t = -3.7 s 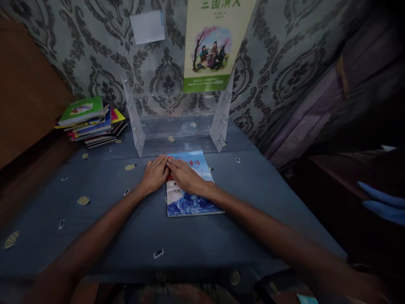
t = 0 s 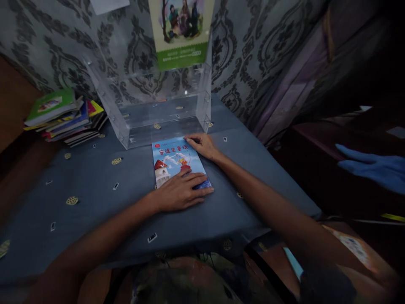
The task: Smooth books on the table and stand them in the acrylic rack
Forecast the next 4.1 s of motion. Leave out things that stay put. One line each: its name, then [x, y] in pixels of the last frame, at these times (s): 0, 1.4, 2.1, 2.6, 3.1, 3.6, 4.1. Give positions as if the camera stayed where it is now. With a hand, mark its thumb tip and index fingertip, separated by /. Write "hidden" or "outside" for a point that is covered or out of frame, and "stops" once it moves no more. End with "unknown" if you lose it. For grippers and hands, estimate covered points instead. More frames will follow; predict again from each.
blue illustrated fairy tale book: [178, 165] [178, 165] [178, 168] [163, 182] [161, 181] stops
left hand: [203, 200]/[212, 191] [201, 197]/[210, 187] [190, 208]/[188, 177] [157, 186]/[153, 184] [188, 176]/[181, 166] [185, 172]/[179, 172] [186, 176]/[182, 172]
right hand: [187, 139]/[182, 139] [181, 150]/[176, 142] [180, 149]/[176, 142] [178, 167]/[173, 161] [193, 140]/[187, 143] [194, 140]/[187, 143] [194, 145]/[192, 154]

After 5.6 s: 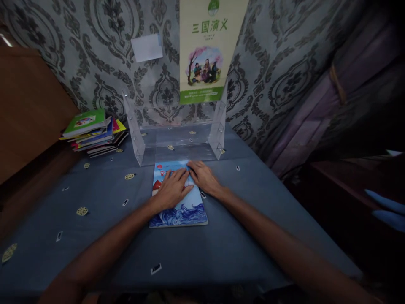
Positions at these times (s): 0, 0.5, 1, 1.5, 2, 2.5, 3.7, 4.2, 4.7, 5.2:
left hand: [191, 185]/[189, 173] [175, 172]/[176, 165] [189, 169]/[194, 165] [188, 169]/[194, 166] [188, 169]/[194, 167] [191, 174]/[193, 166] [200, 209]/[198, 188] [193, 217]/[195, 197] [193, 216]/[192, 197] [195, 219]/[193, 198]
right hand: [191, 170]/[184, 167] [193, 170]/[187, 162] [196, 168]/[189, 160] [197, 191]/[189, 181] [210, 237]/[195, 222] [209, 237]/[196, 223] [212, 241]/[197, 226] unknown

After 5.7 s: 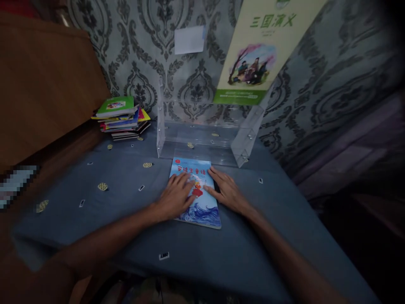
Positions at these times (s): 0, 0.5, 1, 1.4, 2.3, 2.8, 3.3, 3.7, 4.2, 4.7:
blue illustrated fairy tale book: [192, 189] [192, 188] [196, 187] [215, 158] [204, 199] stops
left hand: [195, 195]/[195, 182] [176, 164]/[174, 160] [181, 167]/[184, 166] [192, 158]/[193, 149] [187, 220]/[199, 212] [186, 221]/[198, 211] [178, 214]/[196, 200] [183, 177]/[188, 169] [178, 206]/[186, 198] [214, 187]/[218, 177]
right hand: [205, 187]/[205, 170] [206, 209]/[205, 174] [211, 192]/[208, 171] [234, 172]/[228, 171] [213, 187]/[198, 181] [201, 179]/[194, 168] [215, 180]/[209, 169] [215, 180]/[209, 169] [215, 180]/[209, 170] [224, 171]/[219, 158]

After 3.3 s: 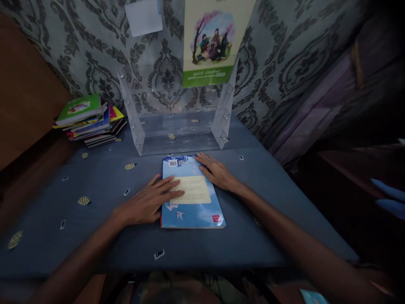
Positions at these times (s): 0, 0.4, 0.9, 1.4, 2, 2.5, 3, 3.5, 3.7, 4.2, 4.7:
left hand: [168, 211]/[182, 193] [166, 172]/[171, 163] [165, 204]/[172, 193] [199, 176]/[201, 164] [208, 236]/[225, 228] [193, 204]/[203, 194] [178, 182]/[189, 186] [188, 190]/[195, 193] [199, 205]/[204, 194] [211, 174]/[209, 161] [188, 172]/[188, 159]
right hand: [199, 168]/[192, 158] [199, 168]/[192, 158] [199, 168]/[192, 159] [205, 157]/[199, 145] [200, 163]/[195, 152] [196, 190]/[192, 172] [155, 265]/[158, 222] [206, 263]/[208, 228] [212, 258]/[208, 227] [216, 256]/[209, 227] [211, 256]/[202, 227]

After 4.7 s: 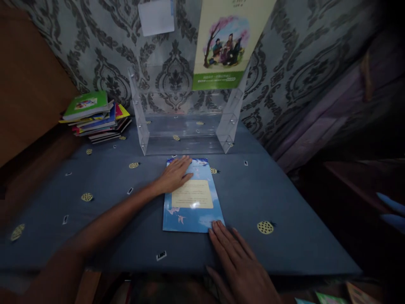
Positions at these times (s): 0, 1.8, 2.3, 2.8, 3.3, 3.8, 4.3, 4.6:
left hand: [192, 174]/[193, 161] [172, 174]/[175, 160] [172, 175]/[175, 161] [171, 172]/[175, 162] [172, 170]/[177, 160] stops

